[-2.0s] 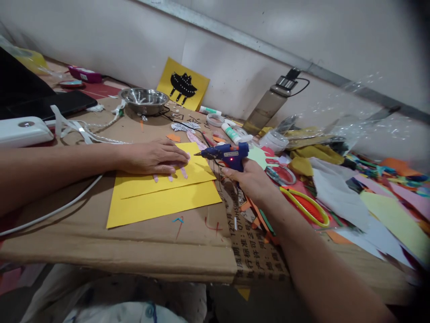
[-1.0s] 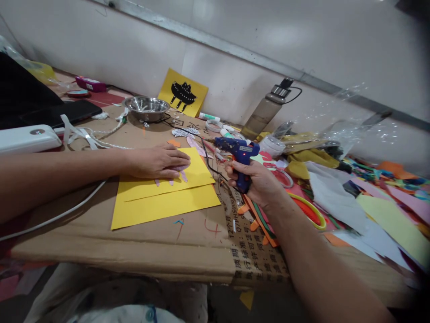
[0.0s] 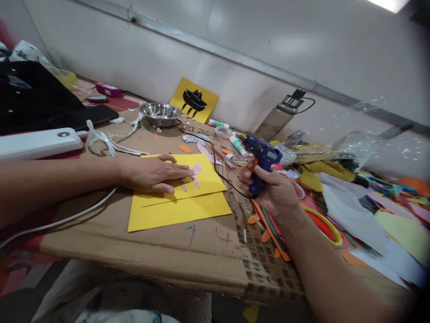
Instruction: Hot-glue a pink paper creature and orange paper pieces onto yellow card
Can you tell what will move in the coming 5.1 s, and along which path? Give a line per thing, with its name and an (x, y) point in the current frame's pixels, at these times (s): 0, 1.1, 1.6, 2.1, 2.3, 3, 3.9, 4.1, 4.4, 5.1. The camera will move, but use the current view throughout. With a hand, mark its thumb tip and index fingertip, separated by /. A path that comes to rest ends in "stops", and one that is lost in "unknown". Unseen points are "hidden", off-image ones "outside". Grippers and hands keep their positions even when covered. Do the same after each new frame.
blue hot glue gun: (263, 156) (217, 186) (212, 193) (214, 194) (215, 194) (213, 197) (210, 195) stops
pink paper creature: (187, 176) (180, 176) (178, 176) (179, 176) (179, 175) (190, 175) (183, 175) stops
left hand: (178, 191)/(195, 179) (177, 175)/(187, 171) (177, 177)/(188, 171) (178, 178)/(185, 174) (182, 176)/(187, 172) (187, 174)/(190, 176) (185, 173)/(189, 172) (182, 174)/(187, 173) stops
right hand: (251, 167)/(251, 168) (218, 196)/(215, 193) (225, 200)/(215, 197) (226, 200)/(216, 197) (225, 199)/(217, 197) (222, 201)/(217, 199) (225, 200)/(213, 197) stops

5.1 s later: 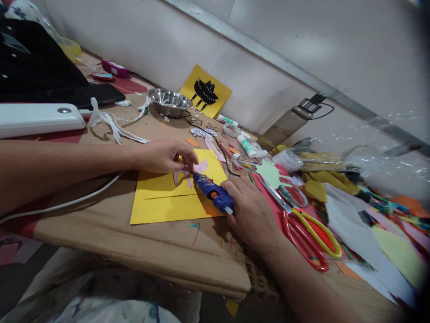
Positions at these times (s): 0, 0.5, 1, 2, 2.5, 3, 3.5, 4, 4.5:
blue hot glue gun: (214, 193) (214, 194) (215, 193) (254, 174) (256, 173) (257, 175) (249, 177) (242, 182) (209, 189)
left hand: (187, 168)/(196, 168) (186, 168)/(197, 168) (186, 167)/(196, 166) (186, 173)/(201, 173) (179, 178)/(196, 175) (181, 166)/(197, 154) (179, 180)/(194, 156) (178, 164)/(193, 160) (178, 168)/(191, 161)
right hand: (230, 200)/(219, 195) (230, 200)/(218, 195) (232, 200)/(219, 194) (240, 184)/(240, 180) (242, 182)/(243, 180) (239, 184)/(241, 183) (234, 186)/(234, 181) (230, 191)/(231, 185) (218, 194)/(212, 196)

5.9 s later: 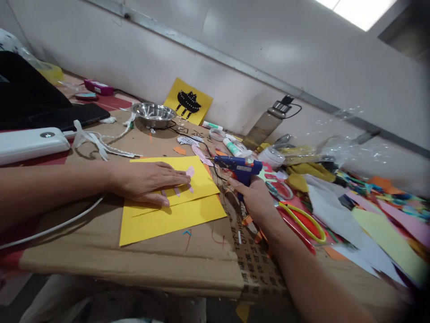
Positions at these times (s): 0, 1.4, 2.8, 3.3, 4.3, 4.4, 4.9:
blue hot glue gun: (241, 168) (237, 165) (233, 175) stops
left hand: (171, 207)/(192, 187) (175, 120)/(191, 132) (165, 122)/(182, 134) (170, 137)/(171, 145) (173, 148)/(173, 151) (173, 147)/(173, 151) (172, 142)/(173, 150)
right hand: (227, 178)/(232, 178) (233, 172)/(236, 173) (192, 198)/(196, 209) (175, 199)/(174, 173) (165, 245)/(167, 194) (159, 251)/(161, 194) (139, 243)/(145, 190)

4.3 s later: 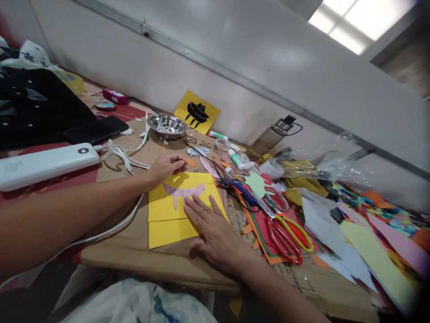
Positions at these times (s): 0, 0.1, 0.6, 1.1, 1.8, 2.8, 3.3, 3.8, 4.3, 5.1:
right hand: (183, 248)/(182, 205) (178, 252)/(178, 205) (163, 246)/(164, 201) (180, 227)/(182, 192) (191, 220)/(195, 192) unknown

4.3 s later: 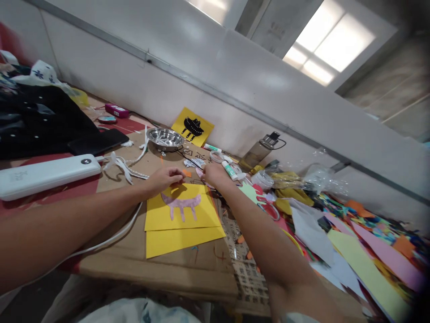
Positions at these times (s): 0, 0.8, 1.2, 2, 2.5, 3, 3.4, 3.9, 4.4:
blue hot glue gun: (229, 195) (229, 195) (229, 195) (229, 195) (229, 195) (229, 195) (229, 195) (233, 185) (228, 177)
pink and orange paper piece: (201, 174) (202, 175) (200, 175) (189, 173) (191, 176) (183, 168) (182, 170) (182, 170) (182, 182)
left hand: (184, 178)/(185, 179) (184, 179)/(185, 179) (184, 178)/(185, 177) (182, 168)/(179, 166) (184, 185)/(193, 170) (186, 174)/(185, 175) (183, 173)/(185, 174) (181, 174)/(183, 177) (183, 186)/(175, 188)
right hand: (199, 176)/(203, 175) (201, 179)/(206, 176) (201, 178)/(204, 175) (196, 174)/(196, 171) (196, 174)/(200, 171) (232, 182)/(234, 183) (229, 198)/(232, 198) (232, 198)/(232, 194) (226, 190)/(226, 180)

